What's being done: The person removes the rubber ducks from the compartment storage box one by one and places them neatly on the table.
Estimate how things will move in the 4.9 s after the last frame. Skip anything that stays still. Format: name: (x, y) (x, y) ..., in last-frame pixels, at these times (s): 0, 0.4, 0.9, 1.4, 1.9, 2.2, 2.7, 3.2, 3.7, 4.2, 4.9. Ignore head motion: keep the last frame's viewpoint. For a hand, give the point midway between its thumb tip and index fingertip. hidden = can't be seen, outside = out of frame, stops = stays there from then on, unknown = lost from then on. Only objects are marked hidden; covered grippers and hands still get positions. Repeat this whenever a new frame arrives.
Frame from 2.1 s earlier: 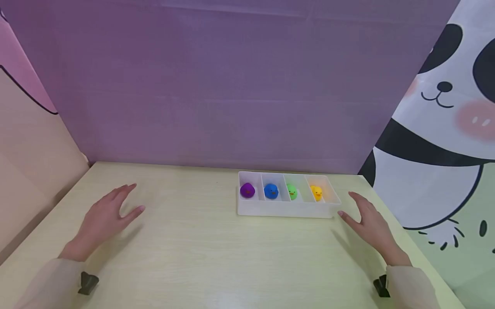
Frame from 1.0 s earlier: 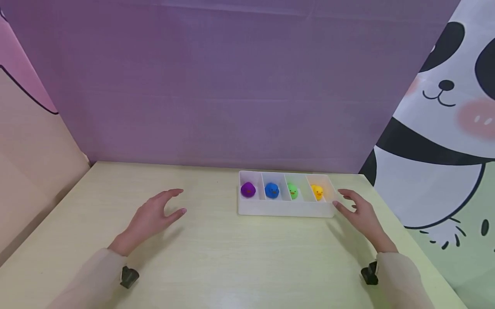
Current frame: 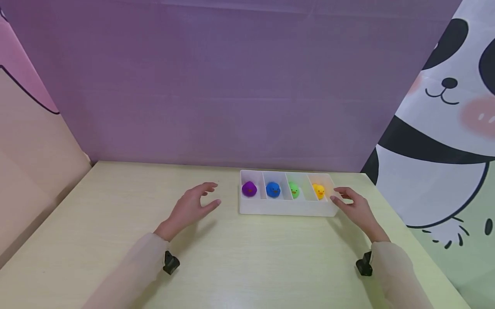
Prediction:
white compartment storage box: (289, 194) (289, 194) (289, 194) (289, 194) (288, 194) (286, 195) (277, 195) (268, 195) (258, 196) (247, 197) (235, 196)
yellow rubber duck: (319, 191) (319, 191) (319, 191) (319, 191) (319, 192) (317, 192) (309, 192) (301, 192) (292, 193) (281, 193) (270, 193)
green rubber duck: (295, 191) (295, 191) (295, 191) (295, 191) (294, 191) (292, 191) (284, 191) (276, 192) (267, 192) (256, 192) (245, 192)
blue rubber duck: (273, 190) (273, 190) (273, 190) (273, 190) (273, 190) (271, 190) (263, 190) (255, 191) (247, 192) (235, 191) (225, 192)
left hand: (230, 192) (240, 190) (248, 187) (255, 188) (255, 189) (253, 189) (244, 189) (235, 190) (225, 190) (213, 191) (201, 192)
right hand: (339, 192) (339, 191) (339, 191) (338, 191) (338, 191) (336, 191) (328, 192) (320, 192) (311, 193) (299, 194) (288, 194)

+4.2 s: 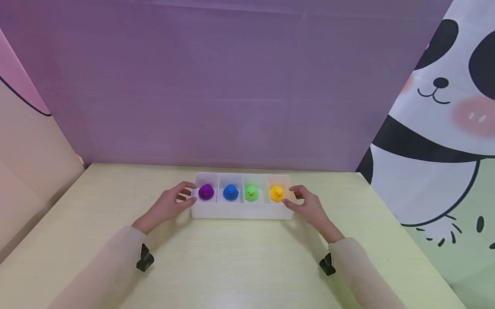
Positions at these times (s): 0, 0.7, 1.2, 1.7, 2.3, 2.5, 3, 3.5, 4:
white compartment storage box: (242, 197) (231, 197) stops
yellow rubber duck: (277, 193) (266, 194) stops
green rubber duck: (251, 193) (240, 193) stops
blue rubber duck: (230, 192) (220, 193) stops
left hand: (208, 192) (196, 193) stops
right hand: (295, 194) (284, 194) (282, 195) (282, 193) (286, 184) (286, 180) (280, 180) (274, 187) (274, 190)

